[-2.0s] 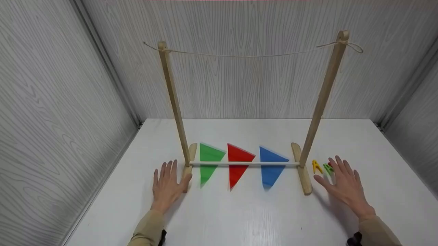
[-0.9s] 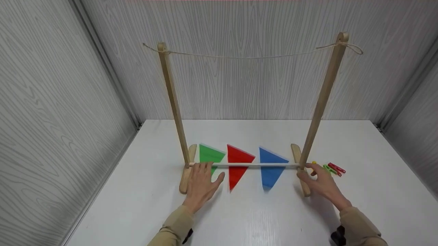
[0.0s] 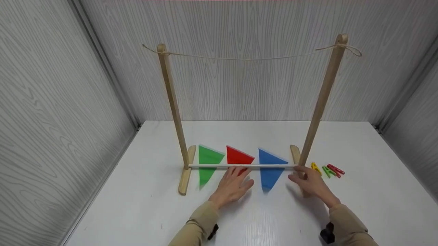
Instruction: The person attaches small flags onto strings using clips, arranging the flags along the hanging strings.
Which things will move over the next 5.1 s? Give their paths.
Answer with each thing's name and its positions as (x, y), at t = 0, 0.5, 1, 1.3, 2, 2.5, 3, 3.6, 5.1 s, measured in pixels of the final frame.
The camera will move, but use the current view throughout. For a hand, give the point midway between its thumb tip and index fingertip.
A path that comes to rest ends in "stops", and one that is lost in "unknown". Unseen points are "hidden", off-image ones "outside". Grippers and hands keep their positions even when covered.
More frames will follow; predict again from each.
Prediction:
blue triangular flag: (271, 167) (271, 167) (271, 167) (270, 170) (271, 182) (270, 186) (270, 186) (273, 190) (284, 186)
left hand: (249, 172) (259, 180) (262, 186) (263, 188) (261, 184) (260, 187) (259, 187) (260, 187) (257, 174)
right hand: (287, 169) (285, 170) (285, 172) (285, 172) (284, 173) (280, 176) (281, 179) (283, 178) (282, 166)

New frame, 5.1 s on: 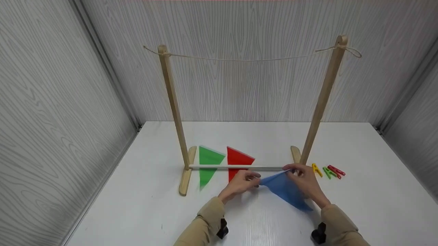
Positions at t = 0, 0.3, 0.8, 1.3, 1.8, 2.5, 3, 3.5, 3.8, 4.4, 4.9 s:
blue triangular flag: (285, 187) (284, 187) (280, 185) (280, 189) (280, 191) (280, 191) (280, 191) (280, 190) (280, 188) (279, 174) (279, 159)
yellow clothespin: (315, 169) (315, 169) (315, 169) (315, 169) (316, 169) (316, 170) (315, 170) (315, 169) (316, 163) (319, 151) (329, 140)
left hand: (257, 175) (256, 176) (253, 175) (252, 177) (252, 178) (252, 178) (251, 178) (251, 177) (253, 174) (252, 163) (250, 153)
right hand: (283, 167) (282, 166) (290, 163) (312, 166) (312, 168) (313, 170) (312, 171) (312, 169) (314, 164) (321, 147) (335, 136)

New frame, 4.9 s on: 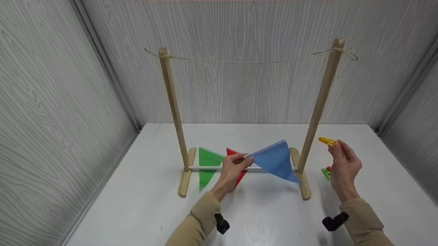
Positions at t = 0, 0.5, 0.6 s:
blue triangular flag: (278, 161) (276, 150) (276, 147)
yellow clothespin: (328, 141) (339, 123) (339, 120)
left hand: (250, 154) (246, 140) (246, 137)
right hand: (333, 138) (346, 119) (346, 115)

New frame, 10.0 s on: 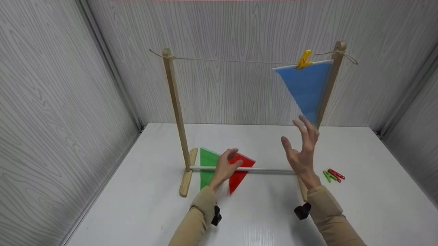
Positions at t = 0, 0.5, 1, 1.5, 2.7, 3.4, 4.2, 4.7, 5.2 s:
red triangular flag: (240, 167) (240, 167) (239, 168) (240, 173) (244, 183) (246, 189) (248, 190) (253, 191) (252, 190)
left hand: (237, 152) (233, 168) (234, 177) (234, 181) (240, 188) (243, 191) (245, 186) (240, 173) (233, 166)
right hand: (283, 126) (265, 156) (259, 168) (258, 172) (256, 175) (256, 175) (258, 175) (261, 171) (259, 170)

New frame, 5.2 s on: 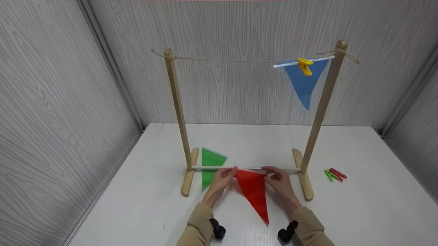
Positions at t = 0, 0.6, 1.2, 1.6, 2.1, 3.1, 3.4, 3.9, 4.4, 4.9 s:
green clothespin: (331, 175) (331, 175) (331, 175) (330, 174) (328, 173) (327, 176) (326, 176) (323, 177) (322, 177) (322, 171)
right hand: (260, 170) (258, 172) (285, 161) (325, 163) (326, 170) (325, 172) (323, 174) (320, 174) (320, 175) (320, 170)

